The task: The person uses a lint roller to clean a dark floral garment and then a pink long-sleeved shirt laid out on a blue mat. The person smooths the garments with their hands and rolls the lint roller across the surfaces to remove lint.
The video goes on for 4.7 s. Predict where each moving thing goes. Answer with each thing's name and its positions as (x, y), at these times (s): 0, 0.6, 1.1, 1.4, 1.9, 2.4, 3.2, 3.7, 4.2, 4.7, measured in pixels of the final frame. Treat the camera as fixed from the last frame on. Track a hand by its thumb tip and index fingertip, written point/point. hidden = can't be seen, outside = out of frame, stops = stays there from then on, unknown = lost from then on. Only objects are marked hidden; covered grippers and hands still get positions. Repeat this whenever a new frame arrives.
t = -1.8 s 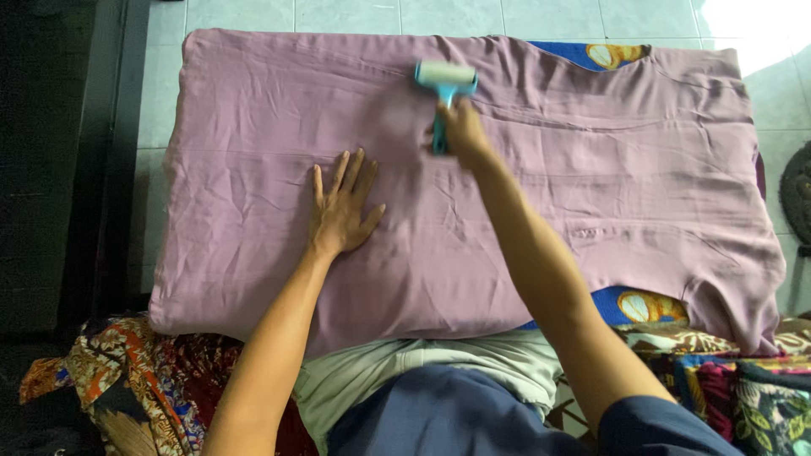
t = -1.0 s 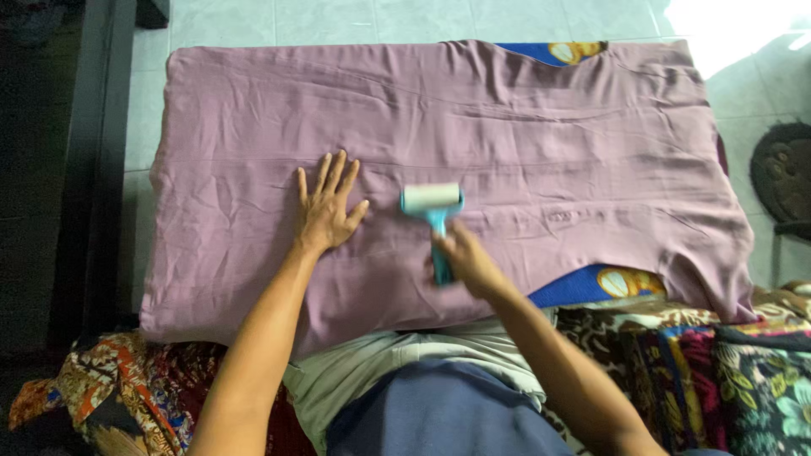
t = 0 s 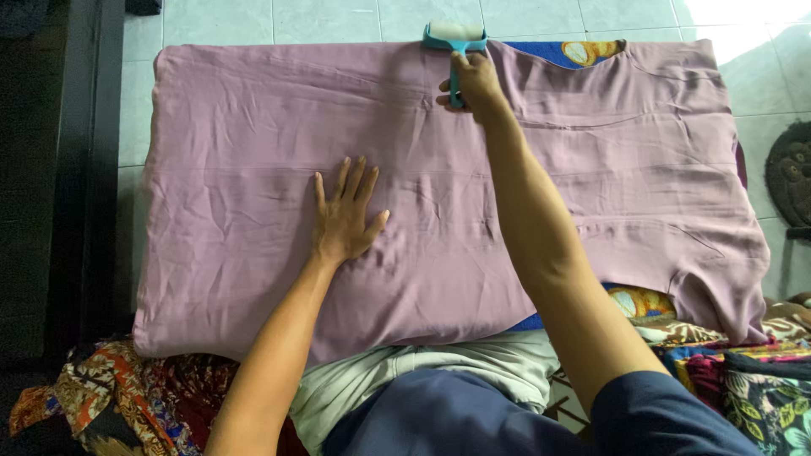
teal lint roller: (456, 49) (472, 233) (470, 262) (460, 118) (470, 70) (523, 308) (505, 65) (515, 160) (544, 312) (532, 114)
left hand: (386, 214)/(372, 167) (390, 213)/(377, 167) (405, 209)/(395, 162) (409, 209)/(395, 161) (408, 210)/(396, 162) (422, 208)/(410, 162) (449, 218)/(439, 168) (449, 218)/(441, 166) (462, 212)/(456, 160) (463, 212)/(460, 161)
right hand: (456, 51)/(454, 61) (475, 256)/(473, 253) (472, 286)/(465, 279) (458, 134)/(459, 132) (470, 74)/(468, 82) (528, 338)/(521, 332) (503, 71)/(500, 78) (517, 181)/(516, 182) (551, 343)/(546, 335) (533, 127)/(530, 131)

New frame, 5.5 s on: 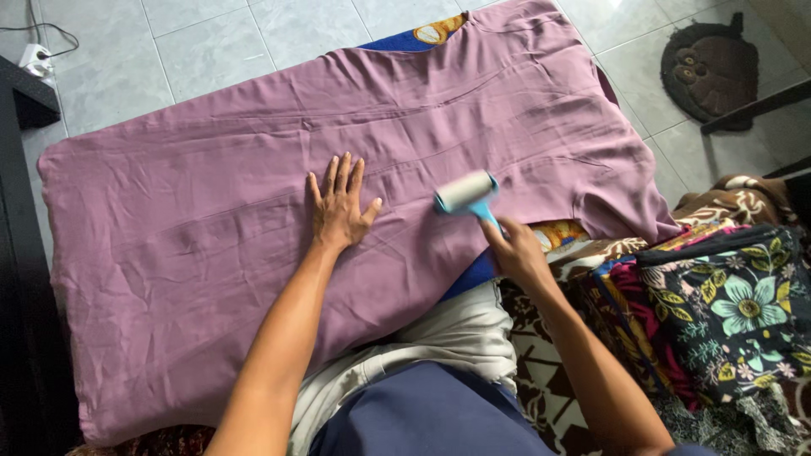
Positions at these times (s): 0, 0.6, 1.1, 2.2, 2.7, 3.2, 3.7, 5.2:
teal lint roller: (475, 204) (468, 160) (429, 53) (491, 137) (451, 41) (543, 196) (540, 172) (616, 217)
left hand: (379, 202)/(358, 158) (390, 197)/(366, 153) (391, 196)/(368, 150) (416, 200)/(395, 150) (419, 203)/(398, 151) (417, 203)/(395, 153) (427, 195)/(396, 141) (428, 203)/(411, 148)
right hand: (483, 224)/(485, 234) (472, 174)/(474, 186) (433, 61)/(433, 71) (496, 152)/(495, 156) (455, 50)/(456, 55) (558, 213)/(559, 202) (552, 188)/(554, 181) (633, 236)/(639, 227)

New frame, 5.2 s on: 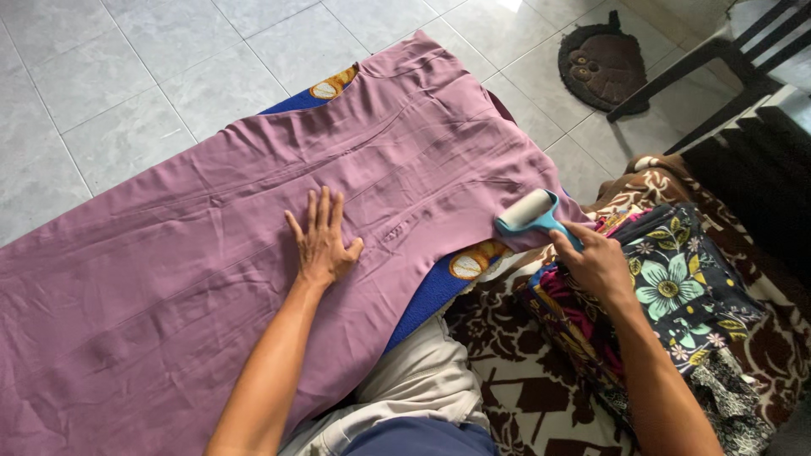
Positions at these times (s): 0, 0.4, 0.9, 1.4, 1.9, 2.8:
teal lint roller: (537, 218) (453, 113) (419, 71) (537, 186) (500, 147) (480, 110)
left hand: (362, 240)/(333, 191) (368, 235)/(339, 187) (371, 234)/(343, 185) (370, 237)/(339, 190) (377, 242)/(340, 190) (379, 241)/(342, 187)
right hand: (554, 233)/(560, 222) (462, 122)/(465, 115) (428, 77)/(432, 77) (554, 198)/(562, 189) (512, 156)/(516, 154) (494, 116)/(499, 123)

